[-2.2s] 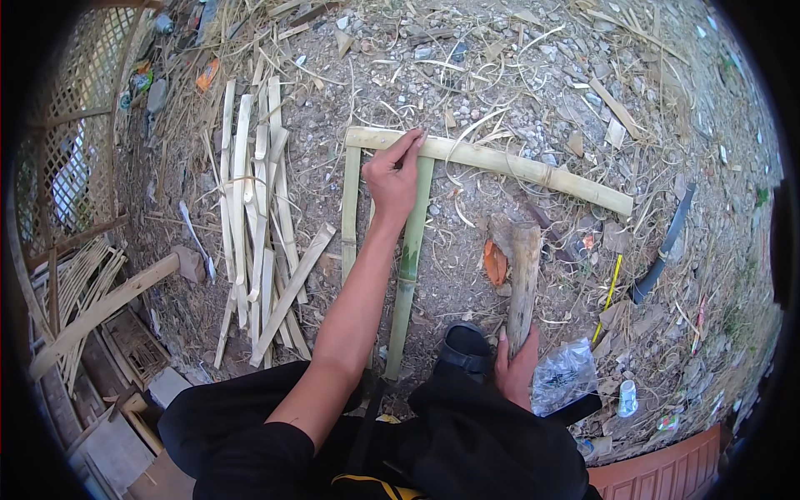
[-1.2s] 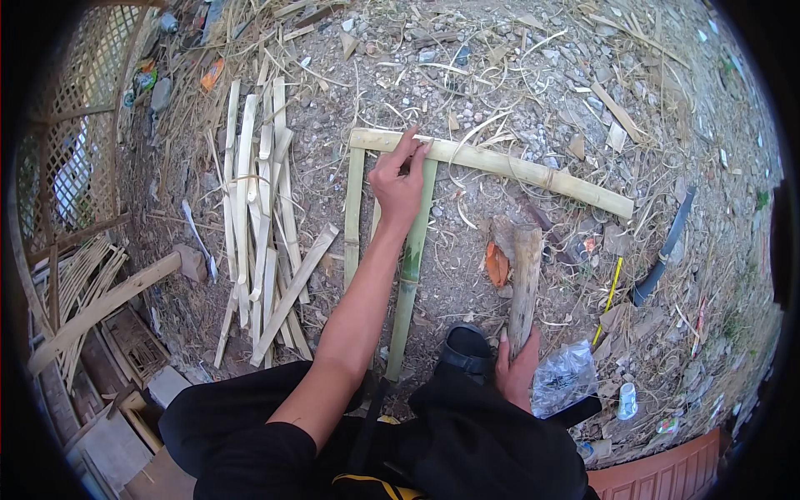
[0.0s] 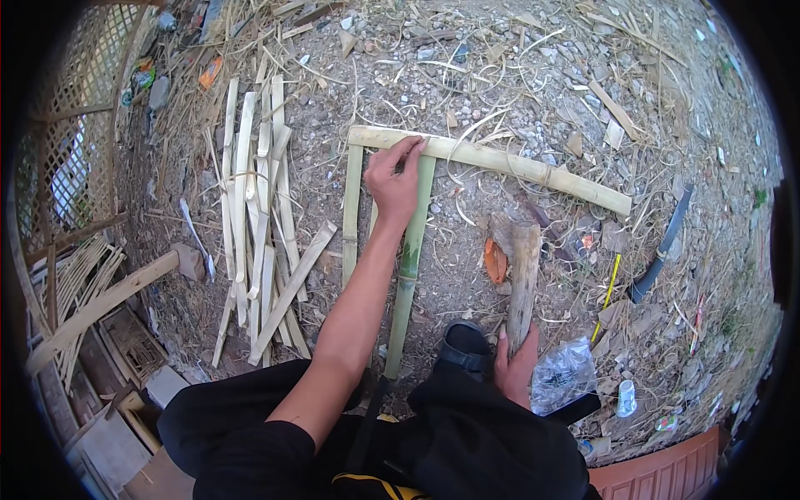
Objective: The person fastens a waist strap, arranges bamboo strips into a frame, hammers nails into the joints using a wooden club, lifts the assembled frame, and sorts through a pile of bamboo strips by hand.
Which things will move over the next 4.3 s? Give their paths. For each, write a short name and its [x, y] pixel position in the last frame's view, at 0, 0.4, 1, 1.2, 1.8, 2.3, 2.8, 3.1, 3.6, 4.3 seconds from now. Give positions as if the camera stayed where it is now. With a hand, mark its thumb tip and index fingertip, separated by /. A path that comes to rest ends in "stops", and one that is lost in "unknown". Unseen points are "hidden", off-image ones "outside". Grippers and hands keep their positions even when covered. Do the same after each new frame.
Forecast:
thick wooden club: [521, 297] [521, 299] [522, 299] [523, 297] [528, 292] [529, 291] [527, 294] [527, 293] [535, 286] [489, 218]
small metal nail: [425, 139] [424, 138] [426, 139] [425, 141] [441, 145] [439, 148] [436, 150] [432, 147] [428, 140] [434, 134]
left hand: [420, 148]/[415, 137] [417, 147]/[412, 137] [424, 149]/[418, 141] [426, 147]/[419, 140] [437, 152]/[434, 144] [438, 161]/[436, 150] [433, 161]/[431, 151] [429, 156]/[428, 145] [426, 145]/[423, 138] [433, 141]/[430, 135]
right hand: [504, 334]/[526, 319] [504, 334]/[526, 318] [504, 334]/[527, 319] [505, 334]/[529, 318] [507, 330]/[532, 316] [507, 331]/[532, 316] [506, 331]/[531, 315] [507, 331]/[530, 315] [507, 339]/[531, 319] [480, 261]/[508, 234]

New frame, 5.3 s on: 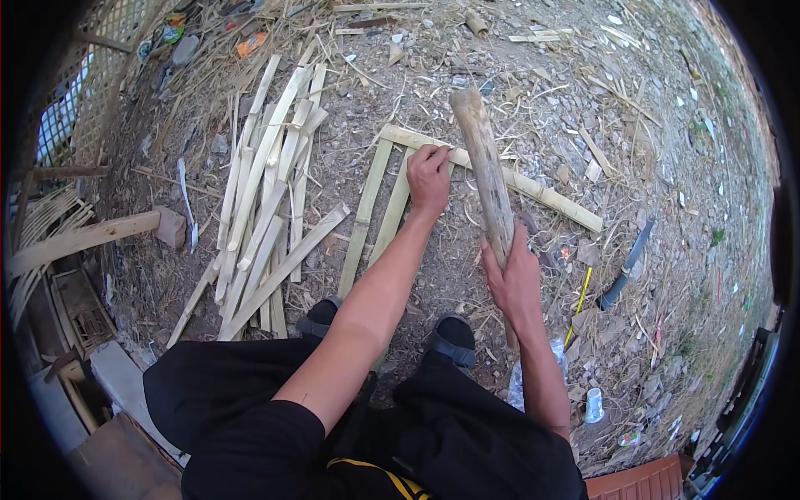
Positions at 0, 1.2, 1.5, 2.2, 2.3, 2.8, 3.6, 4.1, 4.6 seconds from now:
thick wooden club: [496, 210] [511, 211] [490, 226] [517, 207] [511, 216] [536, 231] [496, 165] [491, 167] [490, 168]
left hand: [448, 154]/[449, 147] [449, 154]/[449, 150] [450, 155]/[450, 150] [449, 155]/[448, 150] [449, 156]/[447, 149] [448, 192]/[437, 166] [440, 192]/[440, 168] stops
right hand: [486, 244]/[510, 224] [497, 237]/[516, 225] [484, 247]/[503, 233] [497, 241]/[518, 225] [496, 246]/[516, 233] [519, 258]/[537, 250] [494, 189]/[509, 168] [490, 188]/[503, 171] [490, 188]/[503, 174]

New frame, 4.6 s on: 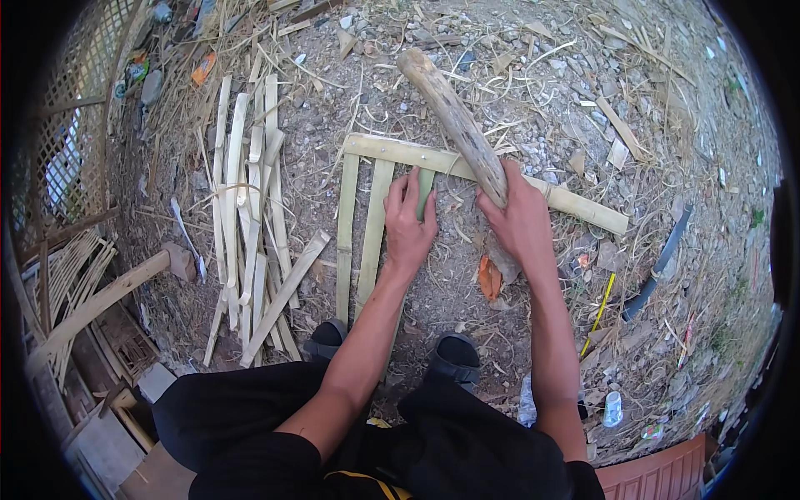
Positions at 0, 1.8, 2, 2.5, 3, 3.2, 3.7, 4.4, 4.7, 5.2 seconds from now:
thick wooden club: [482, 165] [482, 220] [486, 237] [491, 218] [480, 232] [491, 214] [487, 233] [487, 241] [485, 246] [485, 230]
left hand: [429, 194]/[419, 166] [463, 199]/[442, 154] [465, 200]/[446, 155] [465, 198]/[442, 154] [467, 200]/[449, 155] [460, 196]/[438, 152] [465, 193]/[448, 147] [468, 195]/[453, 151] [468, 195]/[450, 150] [461, 192]/[441, 149]
right hand: [484, 191]/[500, 169] [478, 263]/[503, 244] [480, 261]/[505, 242] [469, 267]/[497, 248] [475, 261]/[498, 249] [466, 265]/[492, 250] [481, 252]/[507, 241] [484, 256]/[508, 246] [476, 265]/[504, 253] [470, 263]/[498, 252]

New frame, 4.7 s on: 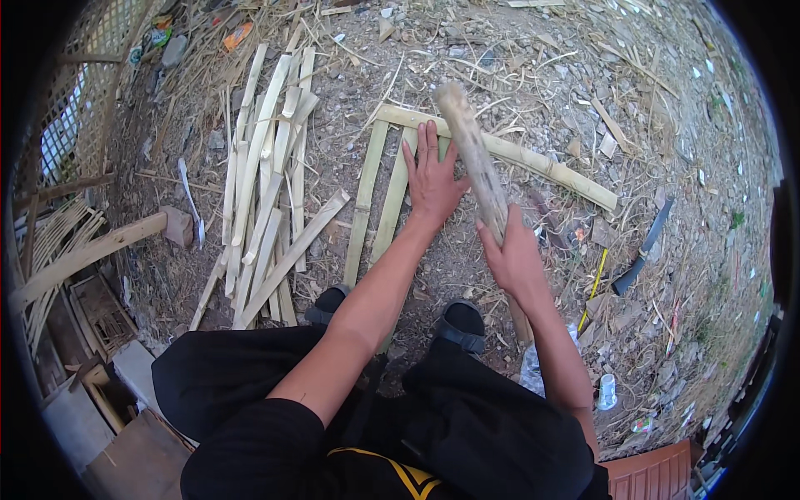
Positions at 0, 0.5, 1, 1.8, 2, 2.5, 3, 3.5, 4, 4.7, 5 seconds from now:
thick wooden club: [492, 206] [493, 192] [532, 180] [542, 199] [529, 227] [513, 238] [499, 246] [496, 246] stops
left hand: [472, 172]/[459, 131] [465, 171]/[450, 130] [461, 168]/[447, 129] [464, 164]/[449, 127] [451, 168]/[433, 139] [440, 192]/[419, 178] [440, 195]/[421, 176] [439, 193]/[421, 172] [440, 192]/[422, 171] [432, 197]/[416, 190] [432, 197]/[415, 194]
right hand: [486, 222]/[508, 214] [480, 220]/[503, 213] [498, 218]/[517, 211] [517, 218]/[533, 211] [510, 242]/[520, 238] [493, 255]/[501, 250] [483, 276]/[510, 245] [483, 281]/[512, 239] [476, 279]/[504, 232] unknown

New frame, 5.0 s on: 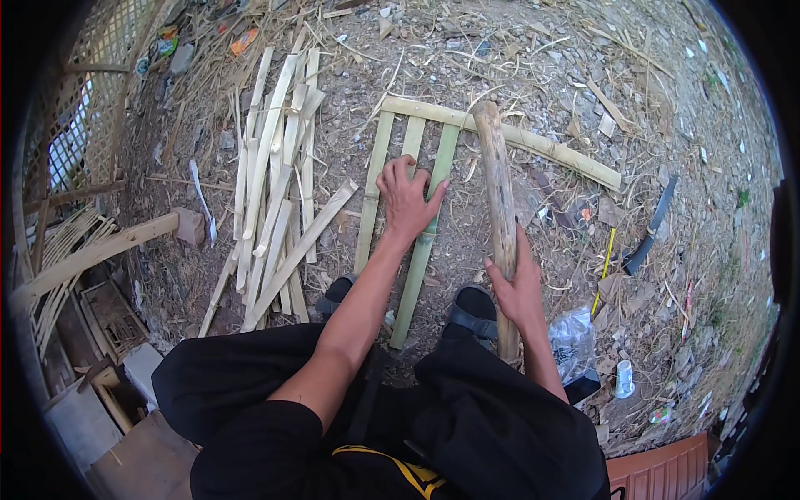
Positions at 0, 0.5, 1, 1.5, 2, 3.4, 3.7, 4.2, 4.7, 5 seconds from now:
thick wooden club: [504, 225] [500, 227] [498, 229] [500, 223] [505, 231] [518, 217] [523, 205] [528, 210] [532, 191] [543, 200]
left hand: [444, 185]/[427, 182] [445, 183]/[426, 180] [443, 180]/[427, 179] [477, 166]/[466, 123] [477, 172]/[465, 131] [484, 174]/[469, 134] unknown
right hand: [492, 262]/[517, 220] [487, 264]/[514, 218] [486, 265]/[515, 218] [489, 262]/[515, 219] [498, 264]/[521, 217] [520, 257]/[531, 204] [532, 246]/[536, 195] [534, 247]/[540, 197] [539, 227]/[539, 177] [549, 237]/[552, 186]

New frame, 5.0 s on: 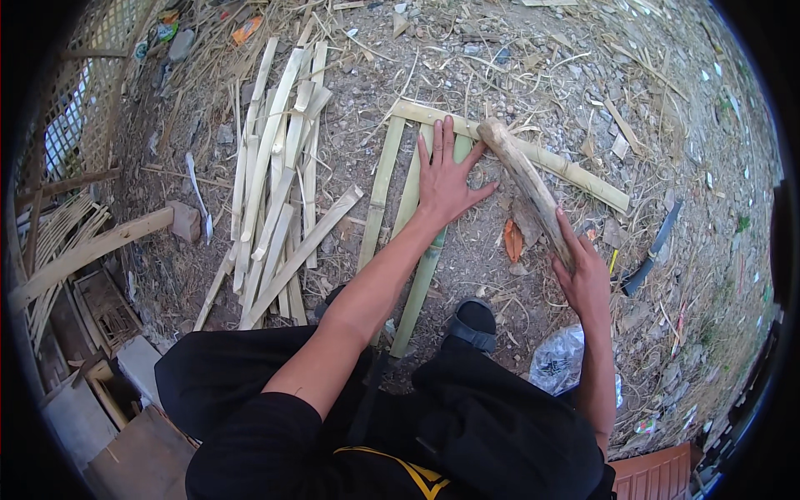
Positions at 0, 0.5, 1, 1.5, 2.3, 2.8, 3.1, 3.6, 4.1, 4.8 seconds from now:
thick wooden club: [551, 220] [552, 211] [554, 217] [559, 210] [553, 214] [545, 209] [549, 214] [544, 207] [560, 228] [503, 223]
left hand: [495, 185]/[483, 139] [497, 187]/[483, 147] [494, 187]/[482, 147] [497, 187]/[486, 142] [498, 189]/[486, 145] [495, 186]/[482, 144] [494, 188]/[482, 145] [496, 186]/[479, 142] [477, 172]/[478, 157] [473, 175]/[453, 134]
right hand: [553, 257]/[561, 208] [565, 251]/[560, 200] [564, 258]/[561, 207] [570, 253]/[567, 201] [565, 258]/[563, 206] [562, 251]/[558, 198] [562, 259]/[559, 204] [556, 248]/[553, 191] [547, 262]/[576, 218] [497, 257]/[523, 213]

